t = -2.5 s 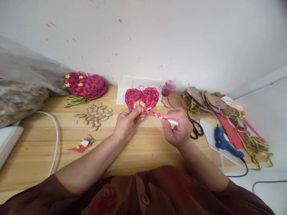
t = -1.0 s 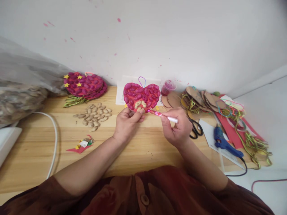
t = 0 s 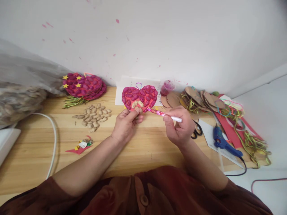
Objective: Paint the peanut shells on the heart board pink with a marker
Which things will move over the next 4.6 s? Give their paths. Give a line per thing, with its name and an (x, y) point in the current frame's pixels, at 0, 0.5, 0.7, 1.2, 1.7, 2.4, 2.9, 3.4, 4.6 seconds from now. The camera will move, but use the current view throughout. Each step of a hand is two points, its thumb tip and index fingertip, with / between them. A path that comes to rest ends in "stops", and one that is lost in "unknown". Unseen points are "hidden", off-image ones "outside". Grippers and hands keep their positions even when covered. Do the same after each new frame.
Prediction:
white-handled paint marker brush: (166, 115) (166, 114) (169, 114) (167, 115) (168, 115) (167, 116) (170, 114) (168, 114) (169, 111)
right hand: (165, 117)/(166, 115) (166, 116)/(167, 114) (167, 116)/(169, 113) (166, 117)/(167, 115) (167, 118)/(168, 115) (166, 118)/(167, 115) (168, 116)/(169, 114) (166, 116)/(168, 114) (170, 110)/(170, 110)

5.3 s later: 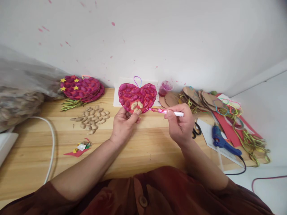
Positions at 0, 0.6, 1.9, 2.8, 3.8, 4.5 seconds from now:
pink peanut-shell heart board: (137, 97) (138, 97) (144, 100) (143, 100) (138, 99) (138, 100)
right hand: (168, 112)/(168, 112) (168, 110)/(167, 111) (161, 113)/(164, 113) (166, 109)/(168, 112) stops

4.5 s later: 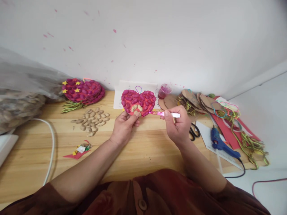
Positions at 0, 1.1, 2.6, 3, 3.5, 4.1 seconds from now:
pink peanut-shell heart board: (138, 102) (138, 102) (145, 105) stops
white-handled paint marker brush: (165, 114) (170, 85) (162, 109) (162, 110) (161, 111) (159, 114)
left hand: (141, 113)/(137, 112) (140, 112)/(137, 113) (144, 115)/(139, 120) (145, 117)/(142, 119) (144, 117)/(140, 119) (144, 117)/(139, 119)
right hand: (166, 112)/(167, 114) (167, 84)/(169, 86) (162, 108)/(165, 109) (162, 109)/(163, 110) (161, 111)/(162, 112) (157, 114)/(158, 114)

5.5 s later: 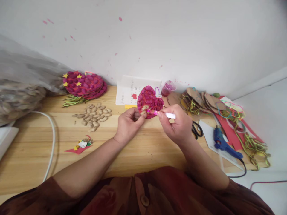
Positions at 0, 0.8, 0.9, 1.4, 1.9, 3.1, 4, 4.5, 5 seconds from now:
white-handled paint marker brush: (161, 113) (162, 113) (161, 114) (161, 115) (161, 115) (160, 114) (165, 111) (169, 109) (169, 110)
right hand: (159, 113)/(161, 114) (159, 113)/(160, 114) (159, 114)/(159, 115) (158, 114)/(159, 116) (158, 114)/(160, 116) (159, 114)/(160, 116) (164, 111)/(165, 113) (167, 107)/(170, 110) (168, 107)/(169, 112)

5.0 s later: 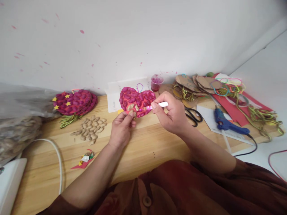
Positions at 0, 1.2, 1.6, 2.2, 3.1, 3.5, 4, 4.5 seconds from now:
white-handled paint marker brush: (154, 106) (153, 108) (153, 106) (153, 107) (152, 108) stops
right hand: (152, 104)/(156, 108) (151, 107)/(153, 109) (152, 106)/(154, 108) (152, 106)/(154, 108) (150, 107)/(153, 109) (150, 110)/(150, 110) stops

